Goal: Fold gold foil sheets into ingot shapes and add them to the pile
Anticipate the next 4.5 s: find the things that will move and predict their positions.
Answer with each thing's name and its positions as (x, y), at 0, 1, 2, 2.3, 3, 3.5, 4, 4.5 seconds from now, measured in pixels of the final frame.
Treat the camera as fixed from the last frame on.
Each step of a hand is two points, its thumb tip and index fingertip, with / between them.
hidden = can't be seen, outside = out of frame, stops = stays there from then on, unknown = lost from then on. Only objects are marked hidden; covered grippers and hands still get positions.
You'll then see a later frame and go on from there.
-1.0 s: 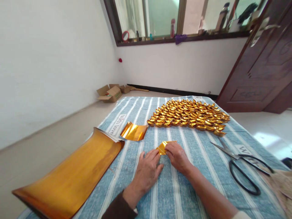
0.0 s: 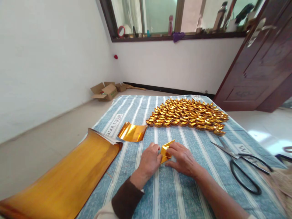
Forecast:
small folded gold foil piece: (166, 152) (167, 152) (167, 158) stops
left hand: (159, 156)/(160, 154) (162, 158)/(163, 154) (162, 160)/(163, 166) (166, 165)/(164, 168) (164, 158)/(164, 163) stops
right hand: (166, 162)/(166, 156) (173, 148)/(170, 143) (177, 158)/(177, 158) (175, 158)/(174, 157) (174, 156)/(174, 158) stops

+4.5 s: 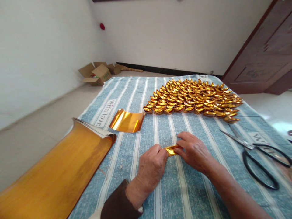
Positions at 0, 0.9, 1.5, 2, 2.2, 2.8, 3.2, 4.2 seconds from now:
left hand: (166, 152)/(164, 158) (166, 152)/(164, 158) (163, 155)/(165, 158) (160, 154)/(167, 154) (162, 151)/(167, 153) (167, 173)/(171, 154) (166, 172)/(167, 160) (175, 177)/(175, 156)
right hand: (177, 146)/(178, 151) (175, 149)/(175, 156) (177, 149)/(177, 156) (174, 151)/(177, 156) (173, 151)/(176, 156) (172, 151)/(175, 156) (173, 150)/(176, 156) (184, 158)/(173, 153)

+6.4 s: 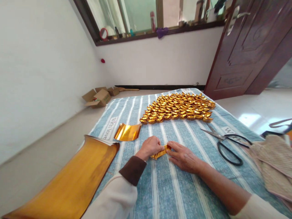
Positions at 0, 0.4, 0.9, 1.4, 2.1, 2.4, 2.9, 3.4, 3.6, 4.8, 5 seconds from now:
small folded gold foil piece: (161, 153) (164, 150) (172, 146) (165, 154) (164, 158) stops
left hand: (162, 148)/(160, 150) (165, 148)/(164, 151) (168, 146)/(165, 151) unknown
right hand: (171, 157)/(166, 154) (173, 148)/(171, 142) (174, 147)/(174, 149) (173, 157)/(171, 160) (169, 168)/(170, 172) (169, 167)/(167, 168) (169, 168)/(167, 167) (168, 168)/(167, 167) (166, 169)/(165, 169) (168, 169)/(163, 168) (167, 165)/(164, 167)

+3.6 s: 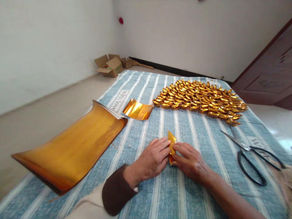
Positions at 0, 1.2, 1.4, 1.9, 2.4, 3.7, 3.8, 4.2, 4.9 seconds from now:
left hand: (168, 158)/(174, 150) (166, 161)/(174, 155) (167, 161)/(173, 155) (170, 156)/(173, 155) (169, 155)/(173, 155) (170, 149)/(174, 139) (169, 148)/(173, 137) stops
right hand: (173, 160)/(171, 158) (175, 160)/(168, 157) (175, 156)/(170, 156) (175, 152)/(173, 154) (175, 152)/(173, 154) (174, 150)/(174, 154) (174, 149)/(174, 153) (174, 149)/(175, 153) (174, 150)/(170, 149)

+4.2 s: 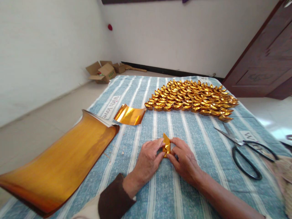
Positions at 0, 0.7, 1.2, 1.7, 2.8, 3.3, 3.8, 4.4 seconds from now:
left hand: (165, 152)/(167, 141) (164, 151)/(166, 141) (164, 151)/(165, 141) (164, 151)/(166, 142) (164, 152)/(168, 150) stops
right hand: (169, 153)/(170, 157) (168, 154)/(164, 154) (168, 155)/(163, 153) stops

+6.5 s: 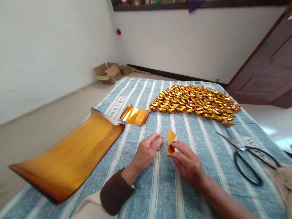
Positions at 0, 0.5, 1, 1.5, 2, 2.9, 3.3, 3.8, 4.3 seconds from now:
small folded gold foil piece: (171, 144) (167, 147) (167, 145) (168, 145) (168, 146) (168, 145) (171, 149) (169, 158) (167, 158)
left hand: (162, 140)/(163, 136) (169, 147)/(170, 147) (167, 148)/(168, 147) (169, 149)/(170, 149) (168, 148)/(170, 149) (171, 152)/(171, 151) (166, 151)/(171, 149) (167, 155)/(173, 155) (167, 157)/(170, 157)
right hand: (175, 156)/(170, 158) (173, 161)/(167, 162) (172, 153)/(172, 157) (171, 151)/(173, 157) (172, 151)/(174, 157) (170, 153)/(171, 157) (174, 152)/(174, 143) (172, 160)/(166, 163) (170, 165)/(165, 163)

